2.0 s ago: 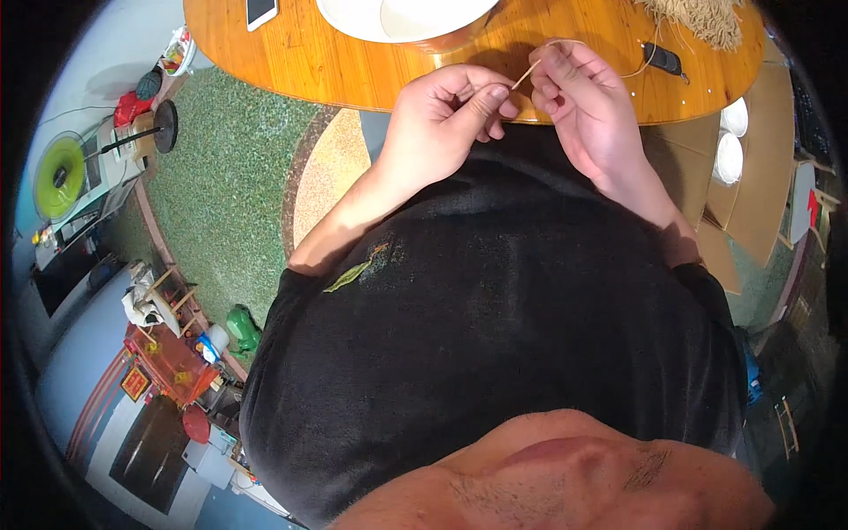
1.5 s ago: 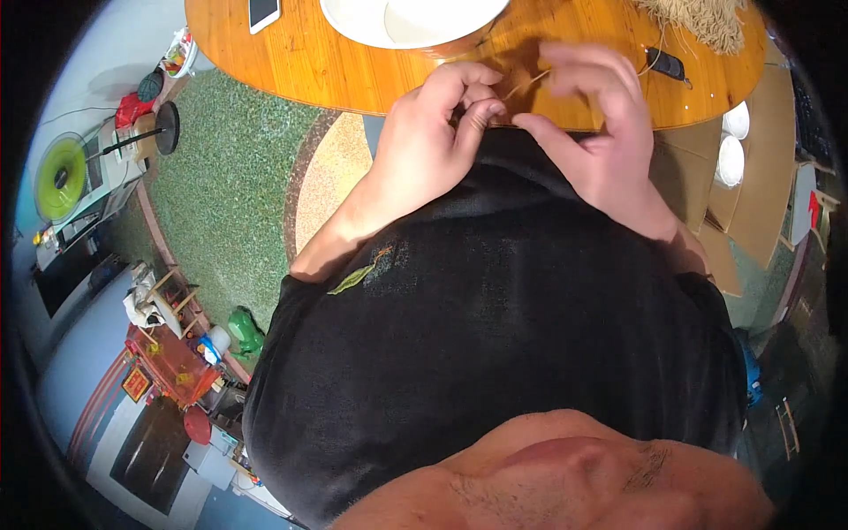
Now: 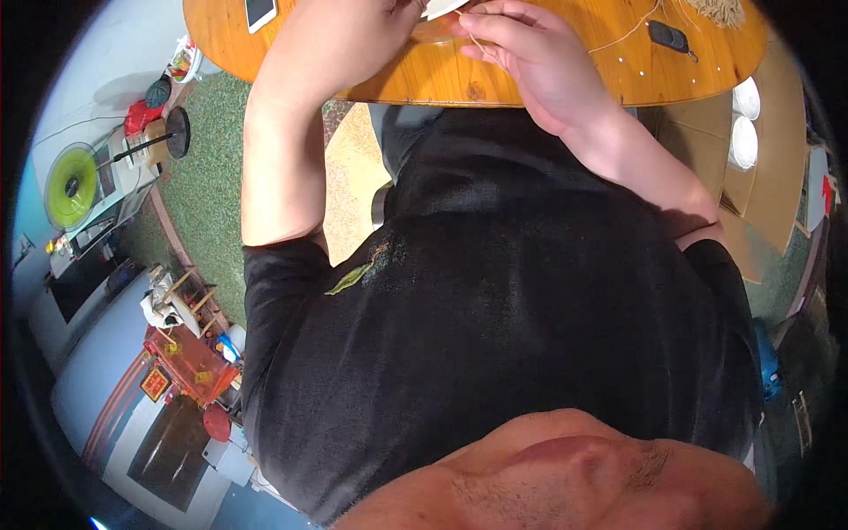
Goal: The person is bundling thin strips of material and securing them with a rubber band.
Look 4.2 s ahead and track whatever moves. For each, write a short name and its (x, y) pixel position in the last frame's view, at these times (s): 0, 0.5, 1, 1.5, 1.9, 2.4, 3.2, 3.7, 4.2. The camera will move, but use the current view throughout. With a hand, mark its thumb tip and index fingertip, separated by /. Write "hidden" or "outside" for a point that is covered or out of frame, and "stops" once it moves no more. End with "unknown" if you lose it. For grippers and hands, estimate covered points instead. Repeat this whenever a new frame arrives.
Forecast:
white paper bowl: (440, 7) (443, 10) (452, 13) (442, 2) outside (424, 10) (423, 14) (451, 26) (452, 23)
beige twine strand: (484, 48) (485, 50) (482, 43) (492, 11) (498, 10) (507, 11) (507, 15) (521, 29) (481, 10)
left hand: outside (450, 4)/outside (458, 14)/(464, 12) outside outside (496, 14)/(499, 4) (494, 14)/outside outside outside
right hand: (473, 10)/(460, 20) (470, 13)/(460, 22) (474, 17)/(458, 31) (495, 26)/(486, 31) (504, 28)/(502, 38) (532, 11)/(539, 17) outside (510, 27)/(531, 18) (498, 12)/outside

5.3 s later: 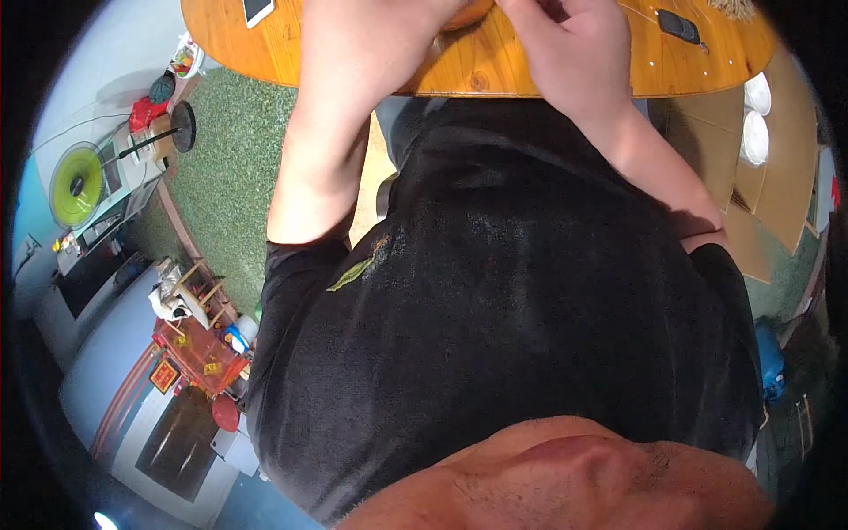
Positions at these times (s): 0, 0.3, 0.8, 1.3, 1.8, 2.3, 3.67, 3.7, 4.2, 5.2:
white paper bowl: (457, 13) (423, 7) (433, 8) (422, 4) (417, 2) (416, 1) (447, 12) (449, 12) (470, 7) (465, 1)
beige twine strand: (495, 5) (498, 6) (499, 3) outside outside outside (501, 16) (508, 16) (506, 9) outside
left hand: outside outside (484, 3)/outside outside outside outside outside outside outside outside
right hand: outside outside outside outside outside outside outside outside (522, 15)/(520, 8) (534, 6)/(529, 9)

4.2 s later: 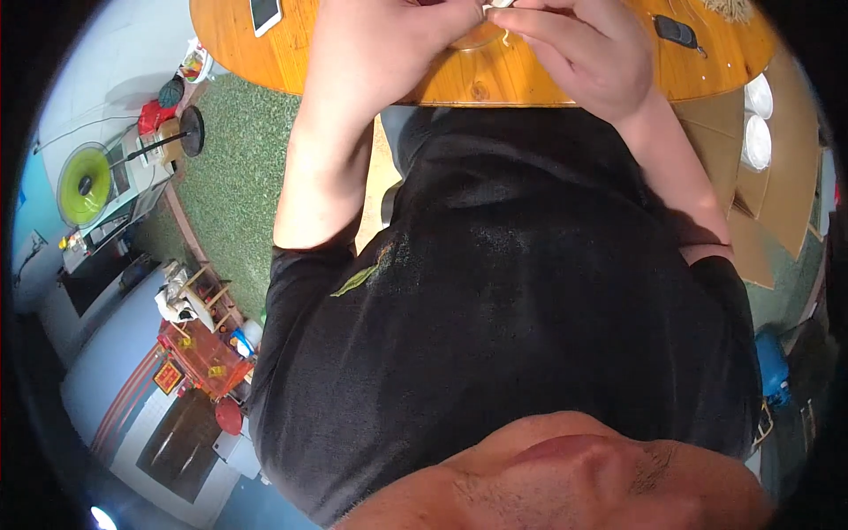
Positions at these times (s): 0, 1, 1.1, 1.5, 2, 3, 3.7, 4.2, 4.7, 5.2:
white paper bowl: (466, 21) (461, 16) (469, 19) (457, 16) (462, 7) (459, 7) (448, 52) (457, 43) (466, 52) (469, 52)
beige twine strand: (501, 23) (496, 11) (513, 9) (498, 0) outside (501, 11) (566, 55) (602, 32) (621, 29) (635, 35)
right hand: (517, 28)/(513, 22) (526, 19)/(523, 22) (534, 18)/(530, 18) (531, 11)/(519, 7) (532, 1)/outside (546, 18)/(537, 16) (574, 36)/(551, 13) (563, 15)/(566, 12) (573, 22)/(572, 10) (573, 36)/(570, 6)

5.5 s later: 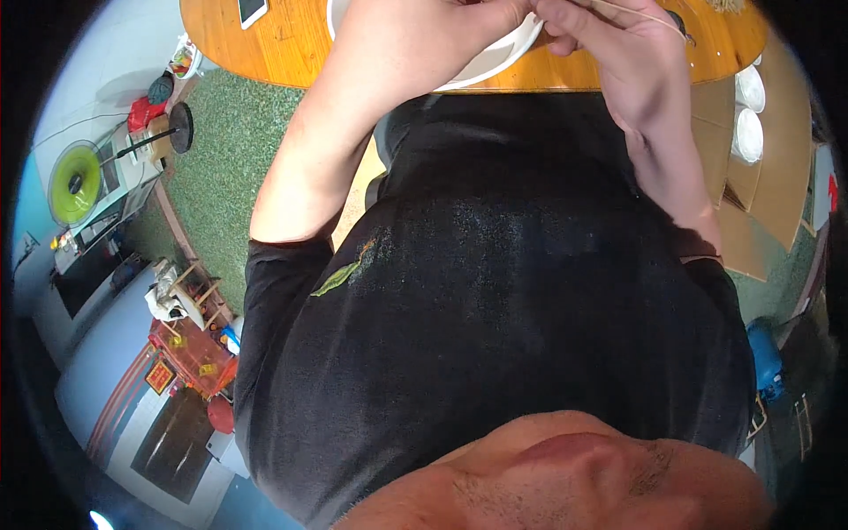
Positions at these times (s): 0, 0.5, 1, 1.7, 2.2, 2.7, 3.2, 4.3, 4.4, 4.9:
white paper bowl: (444, 29) (447, 34) (447, 39) (443, 42) (441, 30) (433, 13) outside outside stops
beige twine strand: (623, 9) (627, 13) (622, 26) (597, 80) (603, 71) (597, 74) (620, 60) (556, 11) outside (411, 2)
left hand: outside (533, 15)/outside (535, 18)/outside (541, 25)/(547, 18) (530, 11)/(528, 17) (517, 10)/(503, 5) (531, 81)/(545, 52) (277, 45)/(251, 23) (250, 35)/(220, 22) (509, 70)/(504, 14)
right hand: (548, 5)/outside (582, 15)/(573, 9) (563, 34)/(568, 25) (546, 39)/(568, 29) (557, 30)/(576, 20) (565, 60)/(569, 53) (569, 49)/(574, 42) (691, 21)/(661, 4) (690, 19)/(656, 0) (521, 85)/(512, 59)

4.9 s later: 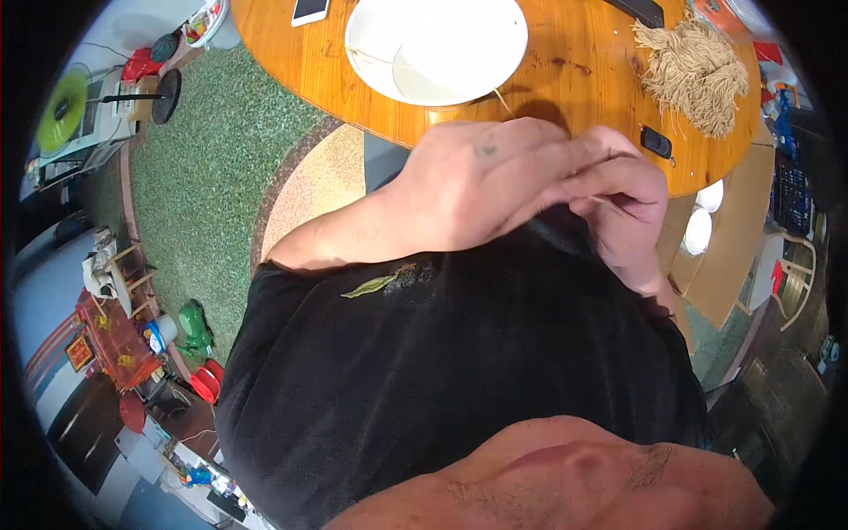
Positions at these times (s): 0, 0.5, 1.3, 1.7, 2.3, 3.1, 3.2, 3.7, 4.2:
white paper bowl: (436, 40) (436, 40) (436, 40) (436, 40) (431, 60) (454, 69) stops
beige twine strand: (507, 110) (552, 171) (546, 157) (517, 135) (572, 90) hidden hidden hidden (549, 98)
left hand: (555, 193)/(574, 156) (561, 187)/(565, 150) (514, 160)/(529, 143) (516, 82)/(520, 41) (496, 123)/(491, 79) (514, 98)/(512, 74) (516, 96)/(512, 75) (521, 96)/(516, 78) (503, 84)/(512, 80)
right hand: (562, 208)/(564, 188) (555, 179)/(555, 167) (557, 161)/(558, 149) (559, 160)/(559, 157) (589, 125)/(582, 117) (554, 87)/(547, 86) (546, 84)/(539, 84) (544, 80)/(533, 77) (536, 84)/(520, 78)

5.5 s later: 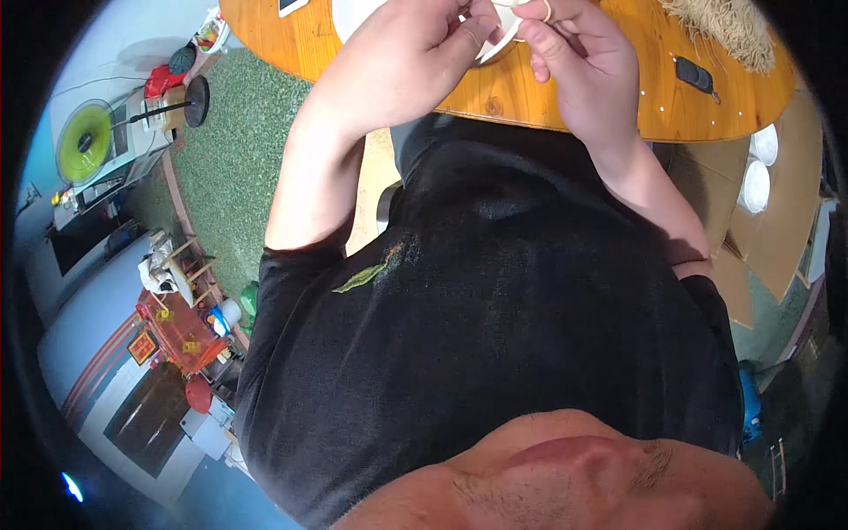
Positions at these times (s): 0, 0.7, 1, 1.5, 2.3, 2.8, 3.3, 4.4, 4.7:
white paper bowl: (427, 16) (437, 17) (442, 19) (446, 19) (463, 31) (464, 21) (453, 23) (464, 22) (466, 19)
beige twine strand: (543, 12) (534, 17) (534, 24) (537, 45) (516, 27) (561, 31) (548, 45) (550, 39) (546, 32)
left hand: (480, 30)/(483, 25) (501, 30)/(494, 27) (500, 32)/(498, 23) (502, 37)/(507, 27) (520, 28)/(515, 4) (559, 54)/(575, 37) (533, 48)/(528, 36) (540, 23)/(537, 35) (543, 18)/(530, 26)
right hand: (534, 26)/(527, 15) (529, 38)/(535, 15) (526, 42)/(534, 14) (550, 28)/(547, 16) (576, 33)/(568, 31) (570, 36)/(557, 35) (556, 61)/(539, 43) (557, 48)/(568, 35) (565, 41)/(576, 38)

